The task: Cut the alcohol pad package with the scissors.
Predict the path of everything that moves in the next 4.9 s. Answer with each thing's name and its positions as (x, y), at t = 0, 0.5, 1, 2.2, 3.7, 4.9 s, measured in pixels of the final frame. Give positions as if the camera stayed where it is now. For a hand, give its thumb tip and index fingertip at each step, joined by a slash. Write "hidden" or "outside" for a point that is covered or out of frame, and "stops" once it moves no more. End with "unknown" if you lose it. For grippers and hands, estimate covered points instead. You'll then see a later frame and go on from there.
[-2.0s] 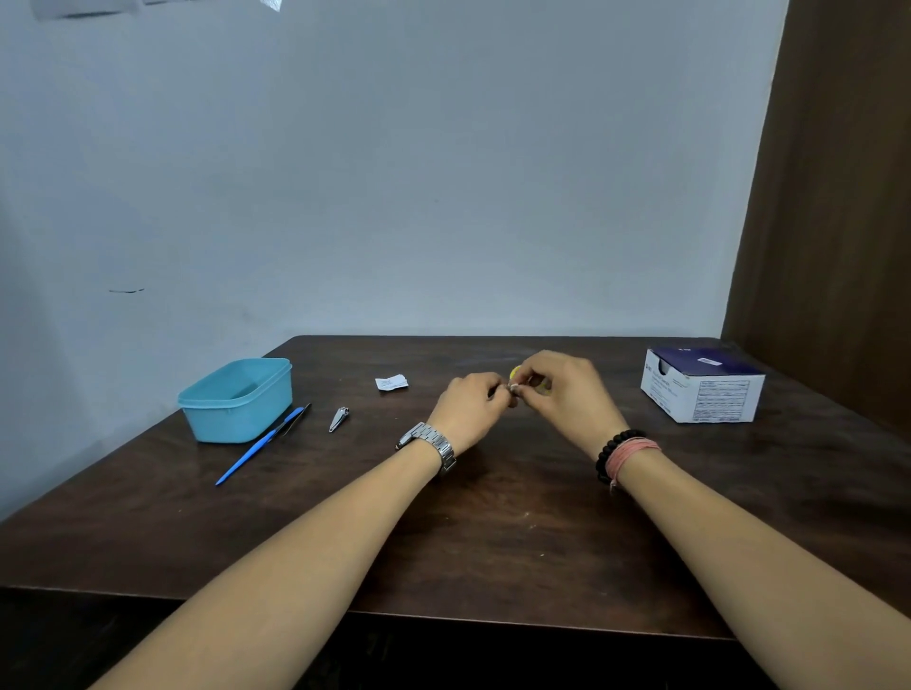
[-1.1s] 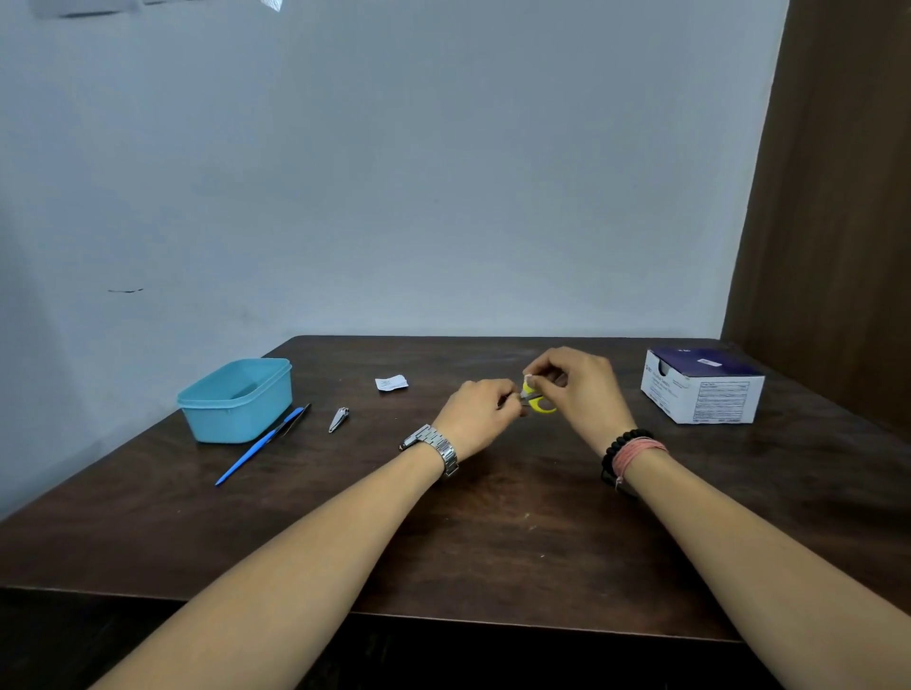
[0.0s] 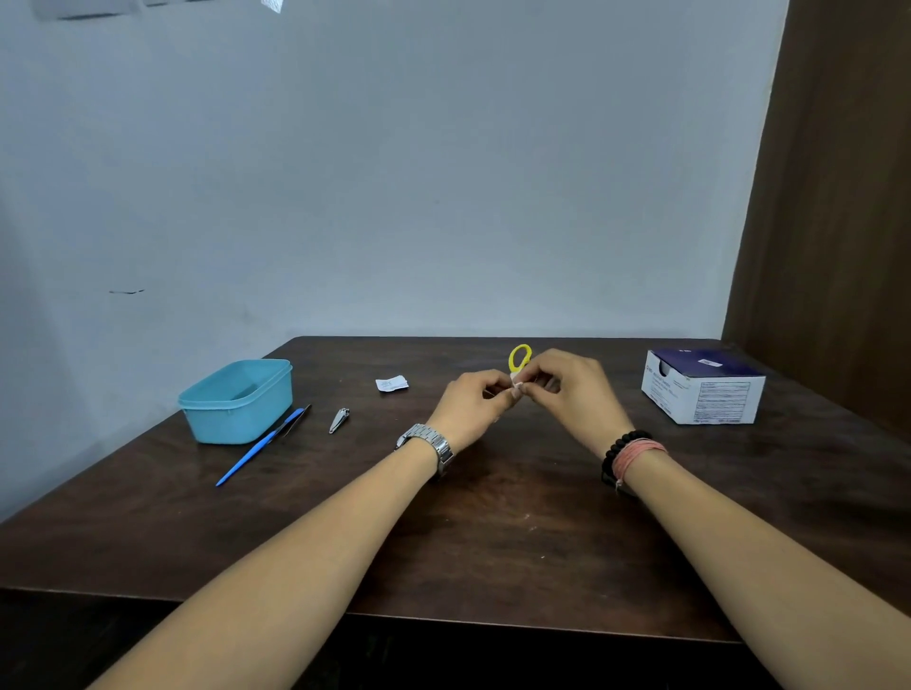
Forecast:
small yellow-handled scissors: (514, 377) (512, 378) (503, 390) (487, 383) (478, 369) (489, 374)
left hand: (520, 386)/(517, 397) (518, 397)/(513, 378) (497, 368)/(497, 374) (473, 363)/(477, 366) (455, 352)/(465, 355) (481, 350)/(484, 357)

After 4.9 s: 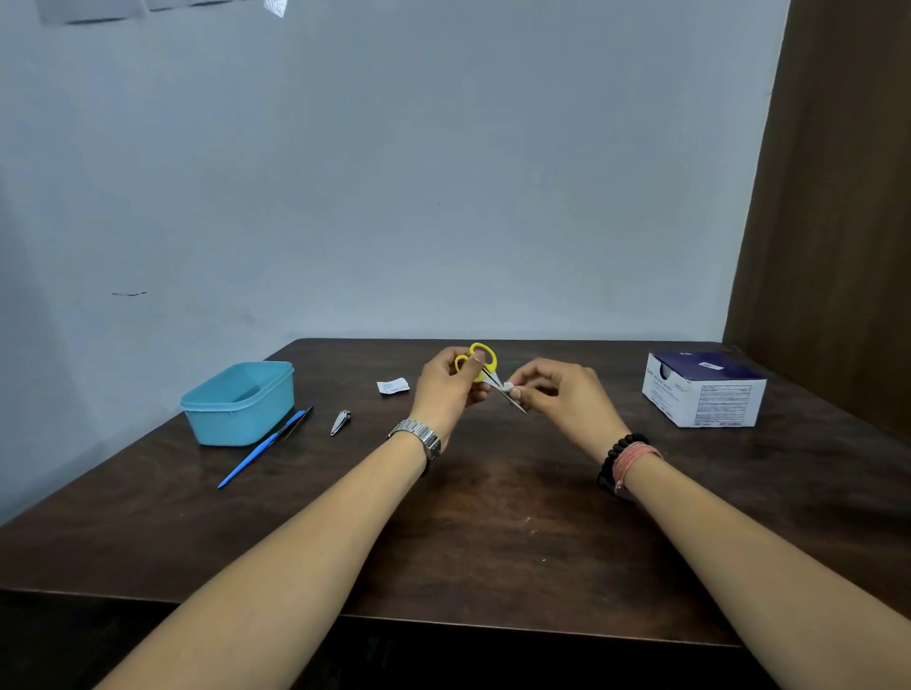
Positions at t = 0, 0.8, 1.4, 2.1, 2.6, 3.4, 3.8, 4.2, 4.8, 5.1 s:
small yellow-handled scissors: (490, 377) (517, 397) (514, 397) (519, 389) stops
small white alcohol pad: (510, 387) (528, 366) (530, 366) (526, 377) (523, 387) (520, 389) (519, 390) (521, 387) (536, 373) (519, 387)
left hand: (482, 353)/(485, 360) (516, 377)/(513, 366) (519, 379)/(503, 365) (515, 397)/(531, 397) (515, 394)/(525, 394) stops
right hand: (512, 392)/(512, 391) (532, 369)/(533, 367) (528, 367)/(535, 368) (525, 378)/(532, 381) (525, 388)/(532, 387) (524, 393)/(531, 393) (523, 393)/(529, 393) (526, 390)/(533, 391) (538, 373)/(545, 379) (525, 389)/(531, 389)

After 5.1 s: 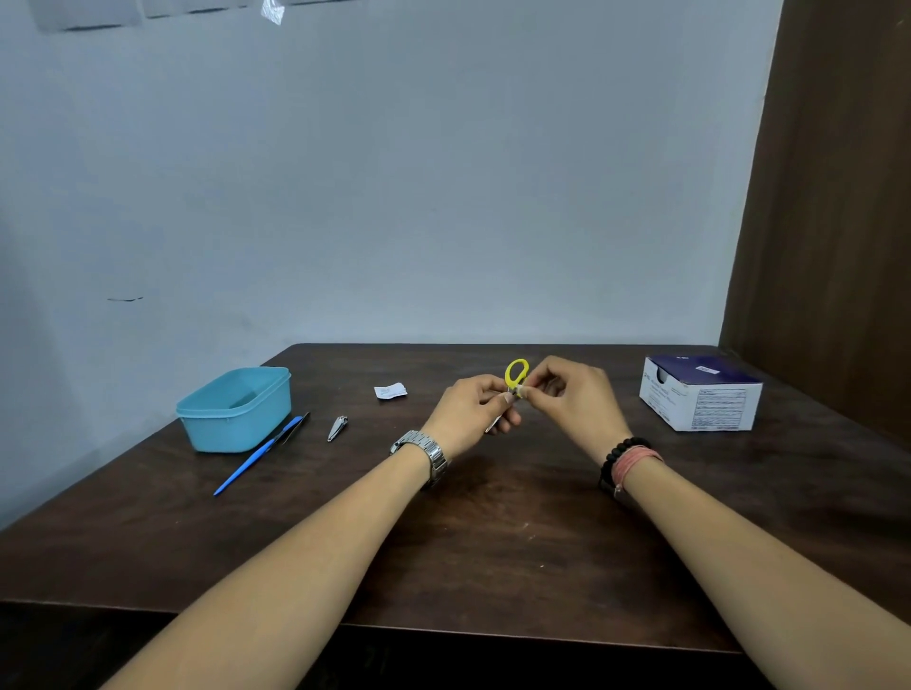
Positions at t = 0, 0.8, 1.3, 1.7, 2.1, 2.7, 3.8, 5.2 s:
small white alcohol pad: (517, 391) (515, 392) (521, 388) (513, 391) (537, 373) (537, 377) (517, 395) (503, 412)
left hand: (510, 394)/(519, 397) (514, 392)/(523, 397) (515, 390)/(518, 401) (515, 395)/(518, 406) (516, 399)/(523, 407) (511, 395)/(516, 404) (506, 398)/(511, 404) (491, 384)/(488, 365)
right hand: (522, 394)/(529, 394) (518, 397)/(523, 395) (523, 389)/(530, 390) (520, 393)/(523, 394) (539, 374)/(546, 379) (538, 379)/(543, 384) (520, 395)/(522, 394) (510, 415)/(509, 413)

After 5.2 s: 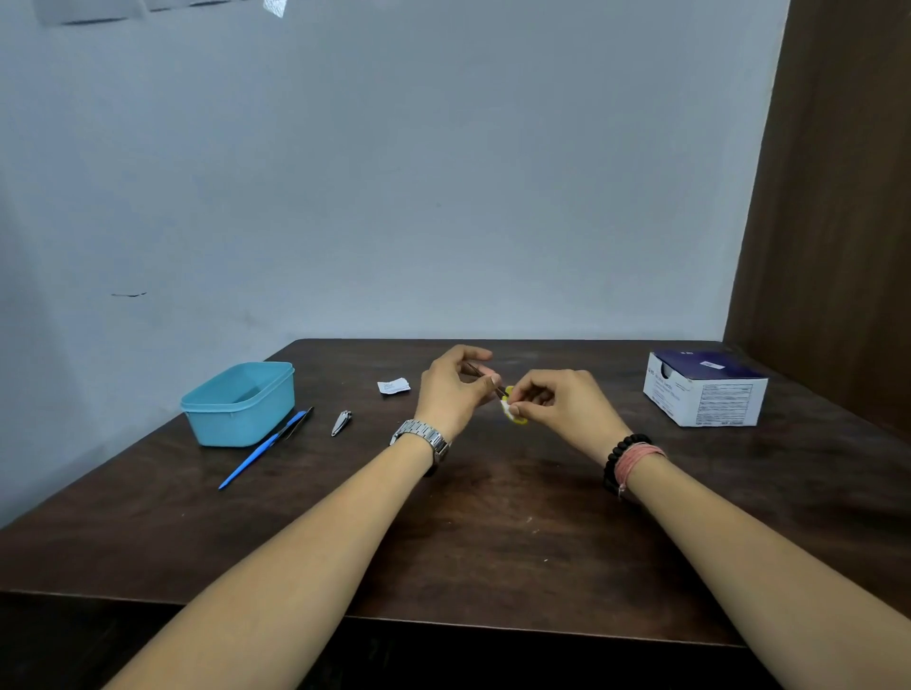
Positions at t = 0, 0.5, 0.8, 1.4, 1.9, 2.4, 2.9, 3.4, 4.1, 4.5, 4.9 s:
small white alcohol pad: (507, 407) (524, 399) (524, 400) (515, 396) (514, 393) (522, 399) (511, 395) (509, 398) (523, 387) (501, 407) (513, 402)
left hand: (494, 379)/(492, 360) (484, 367)/(474, 347) (488, 368)/(477, 346) (484, 366)/(474, 346) (501, 375)/(497, 358) (485, 366)/(482, 352) (503, 376)/(504, 360) (503, 376)/(509, 359) (497, 373)/(500, 355) (482, 363)/(484, 349) (471, 361)/(475, 344)
right hand: (513, 410)/(512, 408) (526, 399)/(526, 399) (523, 391)/(523, 392) (529, 398)/(519, 393) (522, 395)/(522, 394) (525, 402)/(526, 400) (514, 399)/(516, 397) (514, 400)/(516, 400) (527, 386)/(528, 389) (510, 407)/(508, 406) (517, 401)/(519, 399)

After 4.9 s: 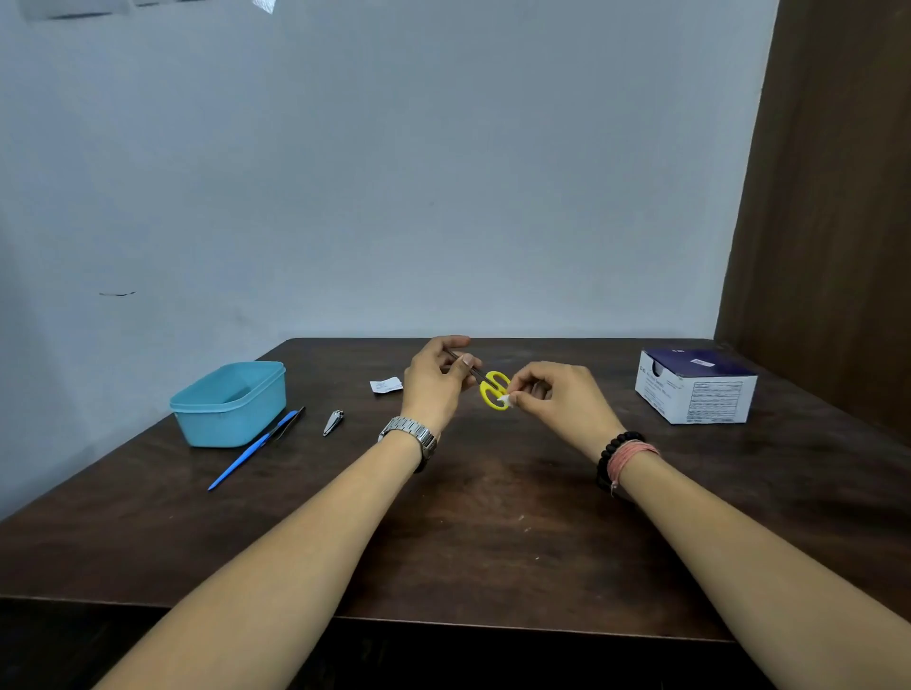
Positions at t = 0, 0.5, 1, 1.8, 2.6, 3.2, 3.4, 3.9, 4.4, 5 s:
small yellow-handled scissors: (484, 377) (486, 377) (500, 391) (496, 392) (503, 387) (493, 373) (494, 374) (520, 400) (517, 398) (514, 395)
small white alcohol pad: (505, 400) (512, 391) (516, 384) (506, 392) (510, 387) (518, 385) (519, 384) (517, 379) (515, 383) (532, 366)
left hand: (463, 359)/(467, 343) (466, 359)/(470, 341) (490, 368)/(491, 352) (485, 365)/(487, 350) (508, 396)/(513, 377) (490, 379)/(494, 366) (492, 382)/(496, 368) (517, 400)/(528, 391) (517, 396)/(522, 389) (507, 399)/(515, 393)
right hand: (509, 400)/(511, 397) (513, 393)/(518, 392) (520, 384)/(520, 383) (511, 395)/(513, 392) (518, 386)/(520, 386) (521, 384)/(522, 387) (523, 382)/(524, 385) (521, 380)/(523, 381) (522, 385)/(522, 384) (534, 365)/(539, 368)

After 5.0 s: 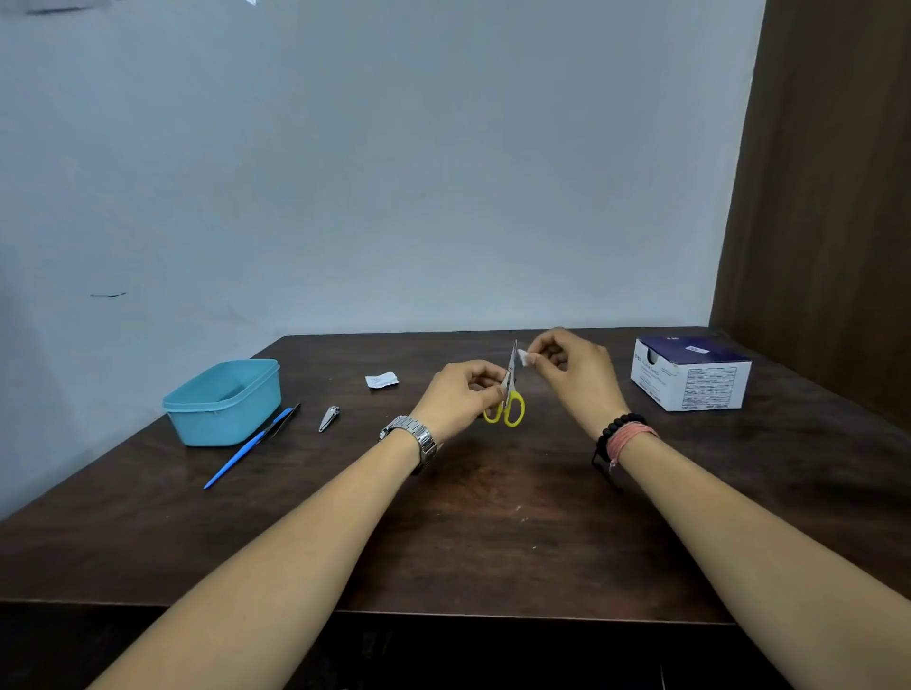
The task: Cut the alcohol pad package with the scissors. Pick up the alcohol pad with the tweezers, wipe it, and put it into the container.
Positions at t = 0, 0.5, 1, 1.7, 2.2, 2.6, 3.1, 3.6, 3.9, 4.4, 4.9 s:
small yellow-handled scissors: (508, 387) (389, 330) (220, 362) hidden hidden hidden hidden hidden hidden hidden hidden
small white alcohol pad: (525, 357) (519, 378) (504, 392) (497, 402) (497, 409) (496, 411) (497, 413) (496, 411) (502, 404) (496, 391) (504, 387)
dark metal tweezers: (286, 420) (286, 420) (286, 420) (286, 420) (286, 420) (286, 420) (299, 416) (311, 412) (313, 406) (417, 365) (482, 371)
left hand: (501, 391)/(509, 384) (390, 322)/(390, 326) (223, 354)/(223, 357) (236, 383)/(245, 383) (278, 375)/(283, 380) (251, 430)/(258, 432) (293, 409)/(292, 407) (290, 406)/(298, 397) (301, 411)/(304, 390) (420, 345)/(430, 338) (476, 360)/(489, 355)
right hand: (527, 356)/(532, 359) (523, 367)/(516, 370) (506, 383)/(508, 390) (499, 391)/(501, 396) (503, 398)/(502, 403) (502, 400)/(501, 404) (502, 401)/(501, 405) (502, 397)/(499, 401) (498, 388)/(497, 386) (505, 385)/(501, 384) (513, 385)/(515, 385)

